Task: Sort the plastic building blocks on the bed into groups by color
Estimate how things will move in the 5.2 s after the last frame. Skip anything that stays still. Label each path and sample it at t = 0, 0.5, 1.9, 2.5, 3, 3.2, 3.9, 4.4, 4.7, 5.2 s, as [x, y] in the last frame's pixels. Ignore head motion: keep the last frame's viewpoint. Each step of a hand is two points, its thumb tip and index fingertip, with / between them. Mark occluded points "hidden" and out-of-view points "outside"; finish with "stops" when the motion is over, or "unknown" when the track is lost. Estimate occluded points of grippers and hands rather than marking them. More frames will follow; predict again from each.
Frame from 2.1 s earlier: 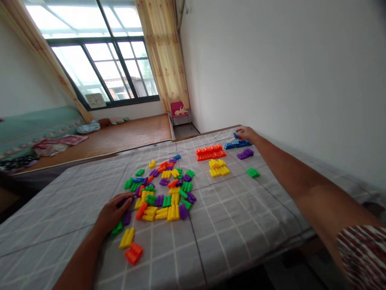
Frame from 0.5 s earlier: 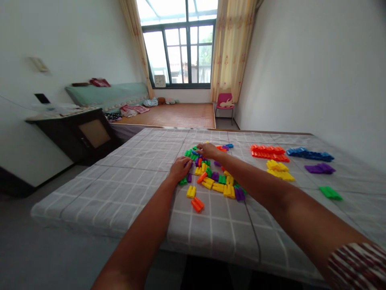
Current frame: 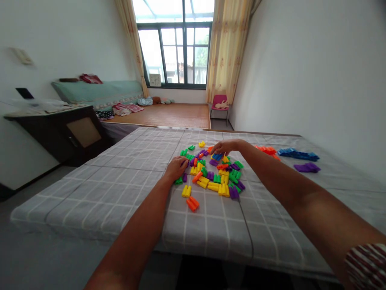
blue block: [217, 157] [219, 158] [298, 148] hidden hidden hidden hidden hidden hidden hidden
blue block: [224, 145] [224, 145] [224, 145] [224, 145] [224, 145] [224, 146] [255, 144] [312, 149] [307, 150] hidden
left hand: [189, 161]/[191, 162] [186, 159]/[187, 161] [182, 158]/[180, 159] [184, 157]/[183, 160] [185, 159]/[187, 162] [185, 158]/[186, 163] [184, 159]/[183, 160] [182, 157]/[181, 160] [182, 157]/[181, 160] [190, 161]/[187, 160]
right hand: [213, 153]/[210, 154] [216, 164]/[215, 155] [302, 152]/[293, 148] [297, 140]/[289, 137] [229, 147]/[222, 143] [226, 149]/[221, 145] [256, 150]/[253, 143] [310, 153]/[307, 146] [307, 153]/[304, 148] [288, 146]/[281, 142]

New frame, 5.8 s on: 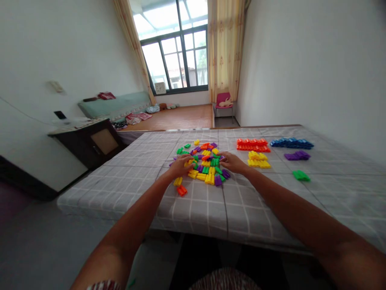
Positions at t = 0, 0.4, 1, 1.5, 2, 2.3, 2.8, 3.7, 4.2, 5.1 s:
green block: hidden hidden hidden hidden hidden hidden [225, 165] [224, 166] [314, 164] [305, 172]
left hand: [193, 164]/[194, 160] [189, 157]/[190, 154] [197, 159]/[202, 154] [207, 156]/[208, 148] [219, 171]/[221, 164] [201, 160]/[204, 159] [181, 153]/[181, 150] [184, 155]/[187, 151] stops
right hand: [222, 164]/[216, 157] [228, 162]/[221, 158] [228, 161]/[221, 159] [227, 158]/[222, 155] [226, 163]/[223, 159] [226, 165]/[224, 161] [227, 161]/[225, 159] [228, 171]/[224, 166] [320, 171]/[308, 159] [295, 176]/[294, 168]

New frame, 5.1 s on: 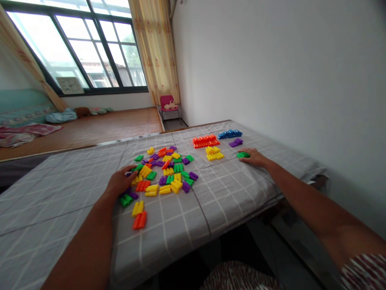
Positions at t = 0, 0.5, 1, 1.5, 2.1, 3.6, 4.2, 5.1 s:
green block: [179, 168] [179, 168] [178, 170] [189, 162] [198, 166] hidden [252, 152] [252, 152]
right hand: [239, 159]/[236, 153] [224, 152]/[220, 147] [183, 171]/[175, 170] [196, 164]/[190, 159] [202, 170]/[194, 168] [245, 141]/[243, 138] [177, 161]/[174, 156] [186, 159]/[177, 161]

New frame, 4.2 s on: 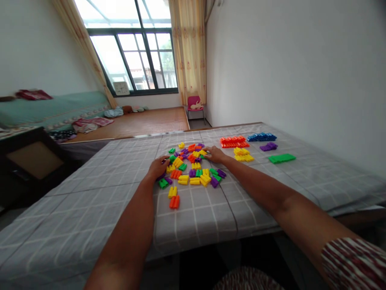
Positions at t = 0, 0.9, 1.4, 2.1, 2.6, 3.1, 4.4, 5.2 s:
green block: hidden [216, 158] [219, 158] [283, 154] hidden hidden hidden hidden
green block: hidden [206, 159] [206, 159] [206, 159] [206, 159] [206, 159] [288, 153] hidden
right hand: [205, 156]/[203, 151] [214, 155]/[206, 156] [220, 162]/[214, 159] [281, 160]/[270, 151] [233, 155]/[228, 154] [213, 155]/[204, 154] [290, 159]/[276, 149] [190, 171]/[186, 169]

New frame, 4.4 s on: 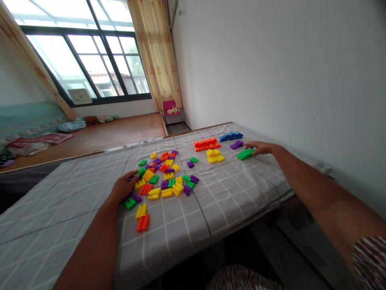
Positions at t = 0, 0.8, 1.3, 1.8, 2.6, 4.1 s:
green block: [155, 180] [155, 180] [158, 177] [238, 143] hidden hidden
yellow block: [178, 189] [178, 189] [178, 189] [178, 189] [178, 189] [225, 147]
right hand: [254, 155]/[243, 147] [162, 184]/[158, 182] [161, 182]/[155, 175] [240, 147]/[235, 141] [228, 150]/[221, 148] [229, 149]/[223, 144]

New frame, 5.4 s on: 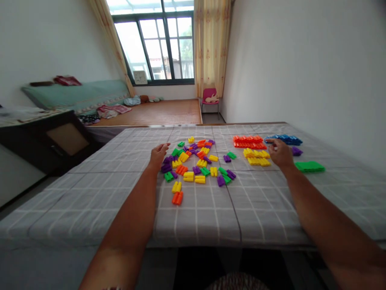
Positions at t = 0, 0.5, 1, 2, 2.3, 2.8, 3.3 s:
yellow block: [191, 140] [191, 140] [191, 140] [269, 141] [260, 148] [254, 151] hidden
left hand: [167, 145]/[170, 144] [166, 146]/[169, 147] [169, 147]/[172, 147] [171, 149]/[172, 150] stops
right hand: [270, 145]/[264, 140] [190, 158]/[185, 158] [192, 139]/[193, 135] [265, 143]/[267, 137] [260, 153]/[258, 145] [258, 154]/[255, 146] [251, 147]/[249, 144]

